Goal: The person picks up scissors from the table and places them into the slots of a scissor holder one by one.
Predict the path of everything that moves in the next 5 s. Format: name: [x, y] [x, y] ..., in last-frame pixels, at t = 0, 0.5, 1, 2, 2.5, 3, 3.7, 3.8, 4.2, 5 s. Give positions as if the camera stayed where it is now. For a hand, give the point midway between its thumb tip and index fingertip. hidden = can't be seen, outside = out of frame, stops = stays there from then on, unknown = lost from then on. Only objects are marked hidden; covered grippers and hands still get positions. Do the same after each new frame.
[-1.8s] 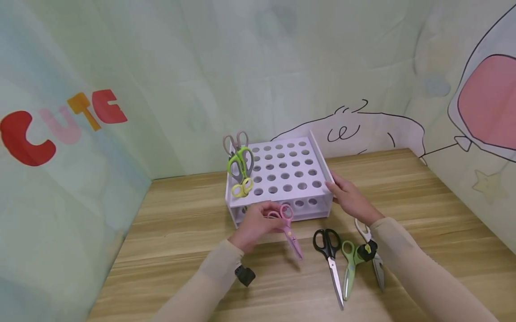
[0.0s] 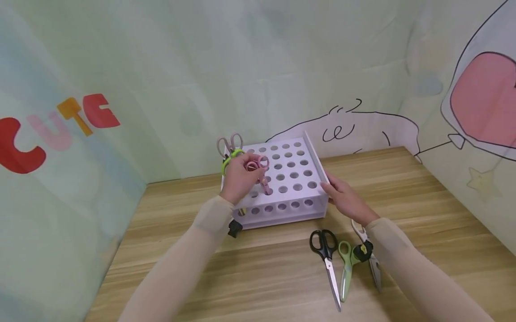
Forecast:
small pink scissors: [260, 174] [269, 184] [270, 185] stops
left hand: [255, 165] [263, 179] [265, 183] [265, 177] [264, 174] [279, 195] [304, 229] [308, 233] [314, 241] [315, 234]

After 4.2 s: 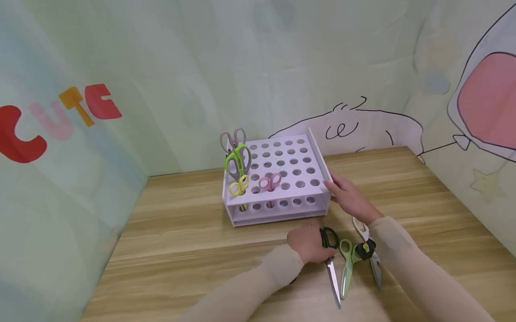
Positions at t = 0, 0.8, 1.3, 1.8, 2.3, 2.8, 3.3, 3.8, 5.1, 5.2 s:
black-handled scissors: [329, 257] [324, 255] [317, 250] [313, 244] [303, 218] [279, 166] [257, 131] [255, 130] [267, 160] [268, 162]
left hand: [315, 239] [316, 232] [311, 234] [307, 225] [296, 197] [267, 146] [239, 111] [236, 111] [256, 145] [258, 149]

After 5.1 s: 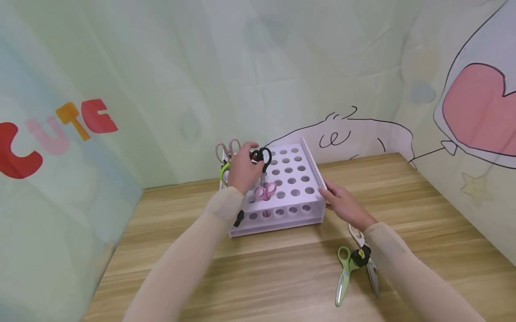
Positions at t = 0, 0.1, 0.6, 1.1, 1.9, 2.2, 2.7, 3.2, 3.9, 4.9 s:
left hand: [251, 154] [252, 157] [254, 169] [254, 167] [249, 164] [244, 164] [224, 169] [206, 181] [214, 188] [214, 189]

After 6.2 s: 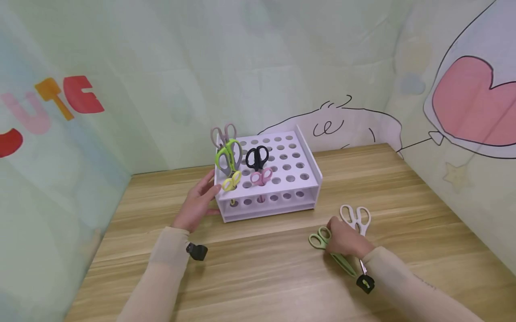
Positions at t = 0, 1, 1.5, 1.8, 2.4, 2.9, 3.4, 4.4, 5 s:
pale green scissors: [331, 250] [317, 215] [317, 174] [315, 164] [307, 156] [300, 162] [295, 168] [290, 175] [290, 177]
right hand: [319, 241] [303, 206] [305, 165] [307, 154] [301, 147] [291, 154] [284, 160] [278, 171] [278, 172]

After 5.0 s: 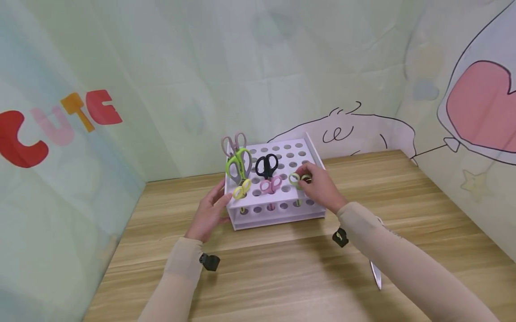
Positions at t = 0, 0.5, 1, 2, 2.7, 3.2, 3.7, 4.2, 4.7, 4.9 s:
white kitchen scissors: [373, 261] [373, 261] [373, 261] [373, 261] [378, 239] [376, 237] [374, 231] [371, 227] [370, 202] [366, 197]
right hand: [287, 179] [293, 171] [312, 164] [351, 194] [361, 231] [357, 238] [353, 231] [349, 226] [345, 201] [342, 195]

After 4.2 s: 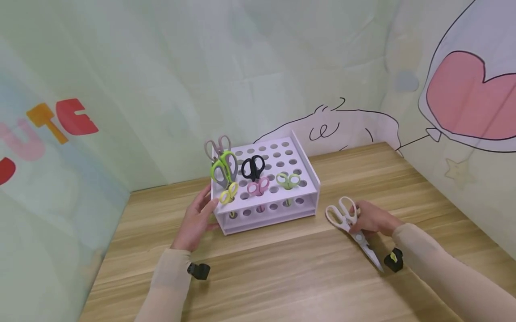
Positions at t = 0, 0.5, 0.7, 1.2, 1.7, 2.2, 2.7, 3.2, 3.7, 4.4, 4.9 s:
white kitchen scissors: [354, 230] [349, 207] [344, 202] [336, 186] [320, 163] [309, 138] [301, 136] [295, 143] [286, 156] [285, 161] [283, 163]
right hand: [339, 223] [334, 198] [331, 193] [325, 173] [313, 152] [308, 129] [303, 129] [295, 138] [284, 153] [281, 158] [280, 162]

